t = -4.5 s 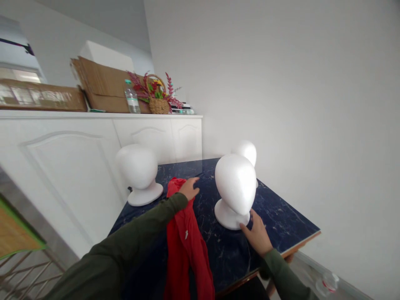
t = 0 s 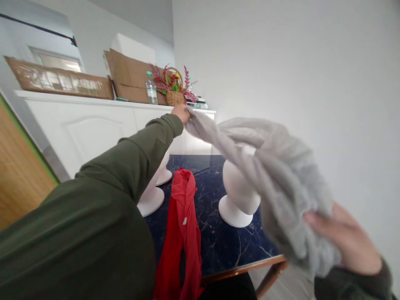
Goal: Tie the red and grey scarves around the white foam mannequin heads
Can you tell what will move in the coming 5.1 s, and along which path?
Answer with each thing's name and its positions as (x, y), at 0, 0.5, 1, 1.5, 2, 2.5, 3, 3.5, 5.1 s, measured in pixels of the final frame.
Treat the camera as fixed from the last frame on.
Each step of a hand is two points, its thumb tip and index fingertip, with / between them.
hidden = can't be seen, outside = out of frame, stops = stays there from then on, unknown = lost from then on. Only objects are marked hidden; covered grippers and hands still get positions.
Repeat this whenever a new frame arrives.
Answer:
white foam mannequin head: (240, 188) (240, 188) (242, 188) (185, 180) (89, 235) stops
grey scarf: (281, 179) (186, 218) (181, 222) stops
right hand: (302, 213)/(294, 192) (199, 273)/(192, 268) (249, 208)/(245, 203) (208, 223)/(203, 205) (212, 221)/(208, 216) (212, 233)/(208, 226) (211, 232)/(208, 227) (211, 233)/(207, 227) (214, 230)/(211, 223)

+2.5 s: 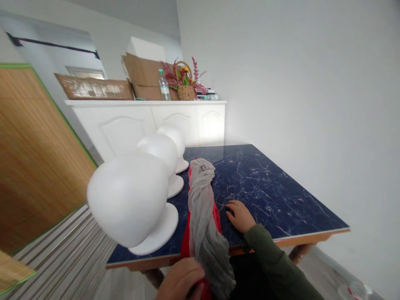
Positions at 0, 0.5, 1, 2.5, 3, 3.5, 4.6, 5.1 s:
white foam mannequin head: (131, 203) (131, 203) (131, 203) (131, 203) (130, 205) (231, 168) (239, 170) (239, 170)
grey scarf: (204, 218) (204, 218) (204, 218) (204, 218) (204, 218) (204, 218) (205, 207) (205, 201)
right hand: (228, 212)/(225, 207) (228, 211)/(224, 207) (228, 212)/(223, 207) (230, 209)/(227, 203) (147, 253)/(158, 199) (229, 196)/(236, 178) (201, 181)/(204, 177) (207, 181)/(212, 175)

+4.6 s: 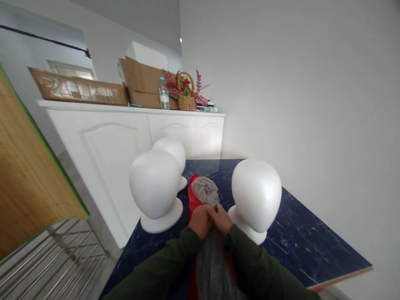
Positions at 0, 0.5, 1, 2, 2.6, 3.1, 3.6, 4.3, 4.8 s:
white foam mannequin head: (255, 199) (255, 199) (255, 199) (255, 199) (255, 199) (255, 199) (255, 199) (243, 187) (277, 160)
grey scarf: (212, 242) (203, 230) (220, 233) (318, 229) (257, 238) (283, 246) (273, 246) (253, 239) (277, 192)
left hand: (214, 216)/(214, 211) (203, 194)/(209, 203) (202, 177)/(199, 179) (218, 168)/(216, 173) (250, 240)/(259, 238) unknown
right hand: (207, 208)/(210, 201) (214, 207)/(218, 199) (231, 228)/(231, 211) (268, 183)/(271, 189) (273, 224)/(272, 221) (267, 235)/(255, 232) (269, 237)/(268, 241) (257, 215)/(249, 209) (281, 184)/(278, 182)

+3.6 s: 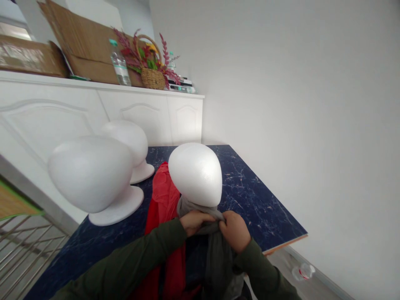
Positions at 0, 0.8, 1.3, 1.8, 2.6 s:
white foam mannequin head: (196, 178) (202, 176) (243, 147) (241, 147) (236, 147)
grey scarf: (214, 233) (203, 225) (238, 179) (238, 176) (237, 172)
coral red scarf: (165, 204) (165, 204) (165, 204) (165, 204) (169, 218)
right hand: (223, 222)/(222, 225) (217, 201)/(211, 196) (246, 170)/(245, 169) unknown

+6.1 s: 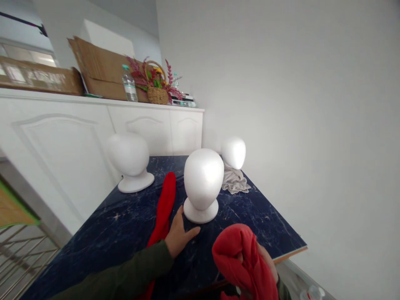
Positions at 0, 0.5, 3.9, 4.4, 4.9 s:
white foam mannequin head: (203, 183) (200, 183) (249, 171) (246, 173) (246, 173)
coral red scarf: (244, 262) (180, 248) (243, 194) (243, 198) (243, 198)
narrow bright red scarf: (162, 221) (162, 221) (162, 221) (156, 230) (167, 234)
left hand: (198, 225)/(186, 206) (149, 200)/(146, 220) (234, 195)/(236, 185) (161, 218)/(162, 205) (146, 206)/(143, 196)
right hand: (251, 241)/(240, 248) (219, 275)/(204, 273) (255, 195)/(255, 191) (241, 218)/(242, 215) unknown

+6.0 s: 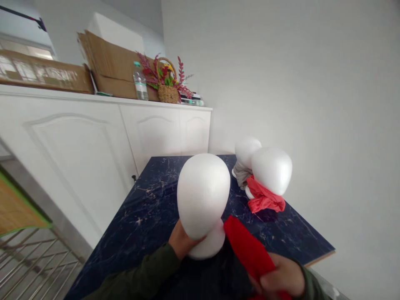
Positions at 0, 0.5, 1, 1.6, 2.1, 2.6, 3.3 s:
white foam mannequin head: (202, 203) (211, 213) stops
narrow bright red scarf: (252, 254) (256, 284) outside (230, 285) (203, 193) (240, 252) (221, 264)
left hand: (204, 233)/(200, 217) outside/(180, 260) outside (170, 271)/(178, 265) (100, 196)/(115, 202) (169, 227)/(168, 241) (230, 272)/(234, 248)

